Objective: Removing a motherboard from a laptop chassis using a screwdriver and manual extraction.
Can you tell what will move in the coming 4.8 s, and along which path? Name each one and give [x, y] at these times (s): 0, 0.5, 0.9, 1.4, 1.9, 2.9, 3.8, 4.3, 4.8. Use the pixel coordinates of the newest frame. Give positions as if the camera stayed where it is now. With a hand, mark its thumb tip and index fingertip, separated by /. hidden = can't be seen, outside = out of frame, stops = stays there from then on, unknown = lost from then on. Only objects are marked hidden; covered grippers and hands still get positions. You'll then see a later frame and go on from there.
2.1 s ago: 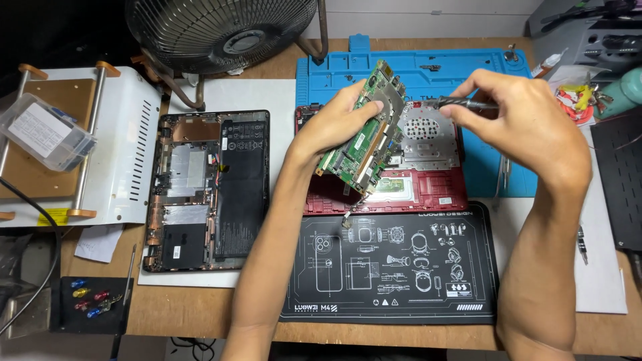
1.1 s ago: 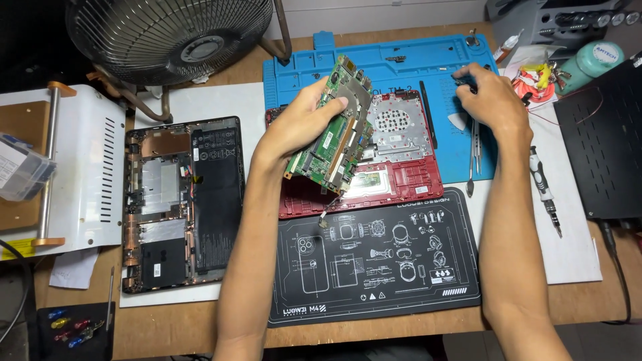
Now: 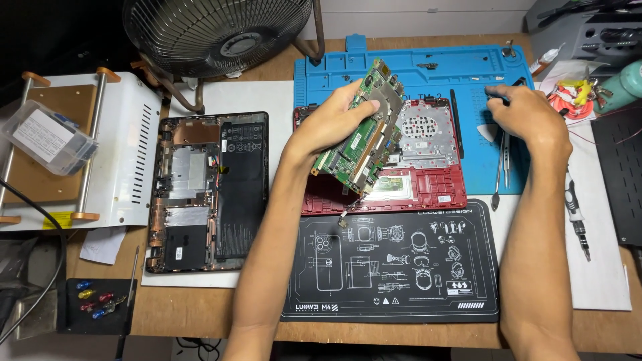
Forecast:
green laptop motherboard: [362, 129] [362, 128] [364, 128] [365, 129] [365, 130] [365, 130] [366, 129] [360, 115] [361, 120]
black and silver precision screwdriver: [505, 99] [504, 101] [500, 96] [464, 110] [454, 117] [451, 119] [444, 118] [432, 132] [432, 135]
metal heatsink plate with copper heat pipe: [380, 120] [379, 119] [381, 118] [384, 120] [384, 121] [383, 121] [384, 121] [374, 108] [378, 111]
left hand: [377, 102]/[359, 77] [379, 101]/[383, 86] [381, 99]/[388, 85] [381, 102]/[389, 95] [382, 103]/[388, 99] [381, 103]/[388, 103] [381, 103]/[391, 100] [364, 87]/[376, 79] [370, 91]/[381, 85]
right hand: [498, 101]/[487, 89] [496, 103]/[488, 97] [490, 105]/[490, 89] [448, 120]/[447, 107] [437, 125]/[444, 114] [436, 126]/[439, 119] [423, 125]/[426, 120] [407, 145]/[414, 136] [407, 147]/[416, 137]

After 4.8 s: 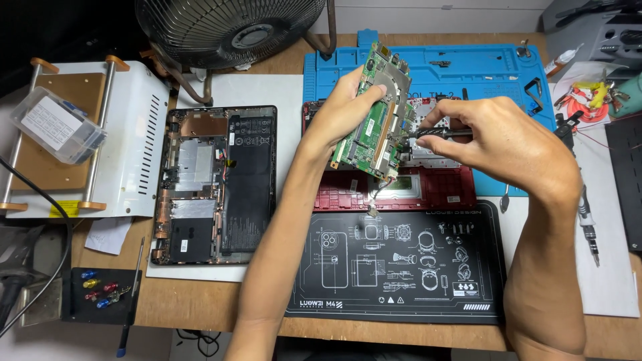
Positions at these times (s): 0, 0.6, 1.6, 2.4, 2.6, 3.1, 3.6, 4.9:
right hand: [421, 144]/[429, 135] [420, 147]/[427, 137] [423, 142]/[430, 134] [420, 144]/[429, 136] [418, 144]/[427, 136] [419, 145]/[427, 136] [414, 133]/[434, 152] [407, 140]/[444, 153]

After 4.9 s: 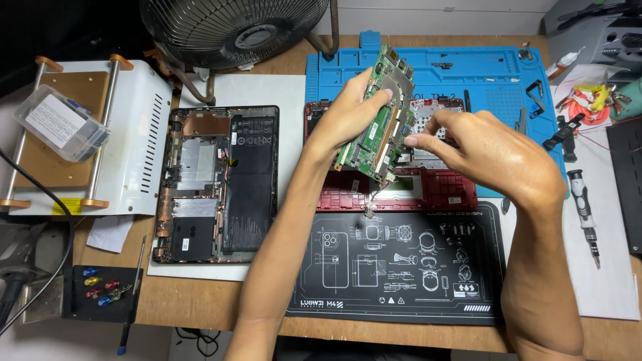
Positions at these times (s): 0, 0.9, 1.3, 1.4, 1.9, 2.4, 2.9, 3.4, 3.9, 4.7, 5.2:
black and silver precision screwdriver: [446, 142] [447, 143] [439, 146] [443, 145] [438, 147] [440, 147] [424, 149] [440, 148] [435, 149] [425, 148] [440, 148]
right hand: [408, 141]/[446, 154] [415, 136]/[459, 168] [408, 152]/[437, 152] [411, 141]/[452, 161] [411, 156]/[447, 149] [415, 146]/[448, 155] [415, 138]/[459, 168] [408, 151]/[437, 156] [408, 161]/[441, 148] [413, 142]/[450, 167] [408, 149]/[444, 162]

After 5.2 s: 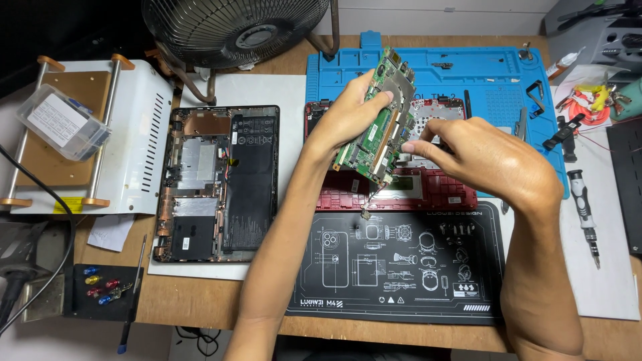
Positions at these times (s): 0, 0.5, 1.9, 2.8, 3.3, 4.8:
black and silver precision screwdriver: [439, 147] [434, 148] [438, 148] [433, 147] [423, 149] [438, 146]
right hand: [407, 148]/[443, 162] [408, 158]/[440, 149] [407, 151]/[440, 154] [411, 143]/[449, 169] [415, 138]/[454, 169] [419, 154]/[442, 144]

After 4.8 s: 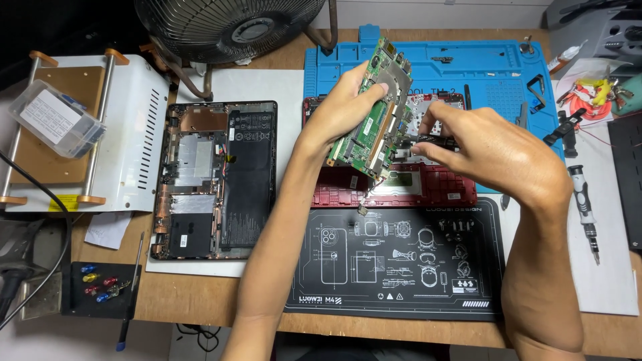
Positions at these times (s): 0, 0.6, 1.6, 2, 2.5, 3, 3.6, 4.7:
black and silver precision screwdriver: [438, 141] [520, 94] [519, 94] [517, 94] [515, 95] [521, 94] [512, 79] [478, 80]
left hand: [385, 83]/[398, 72] [387, 84]/[396, 74] [385, 83]/[375, 57] [385, 82]/[394, 70] [386, 83]/[395, 72] [386, 84]/[389, 66] [385, 85]/[396, 66] [393, 80]/[365, 55]
right hand: [418, 150]/[442, 140] [505, 89]/[502, 81] [519, 89]/[511, 85] [519, 89]/[511, 84] [520, 94]/[507, 81] [525, 91]/[510, 75] [505, 81]/[504, 71] [459, 76]/[464, 88]

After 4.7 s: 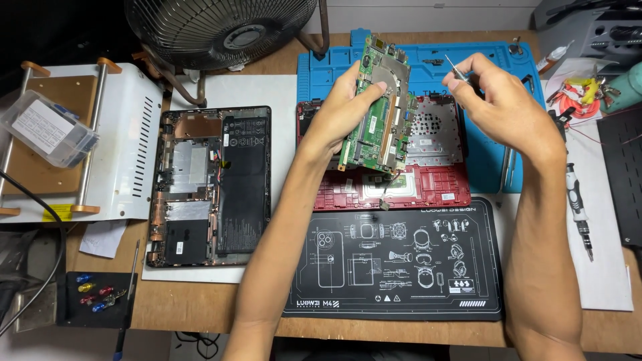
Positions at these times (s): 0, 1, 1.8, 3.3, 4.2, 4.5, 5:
green laptop motherboard: [375, 108] [378, 110] hidden [390, 126] [386, 118] [386, 118] [360, 94]
black and silver precision screwdriver: [468, 82] [465, 90] [468, 89] [469, 88] [492, 79] [485, 78] [500, 77]
metal heatsink plate with copper heat pipe: [392, 101] [395, 103] hidden [409, 119] [444, 114] [440, 115] [455, 108]
right hand: [450, 79]/[455, 90] [438, 95]/[442, 102] [437, 94]/[433, 101] [431, 89]/[443, 98] [461, 73]/[462, 72] [456, 76]/[457, 73] [470, 70]/[472, 71]

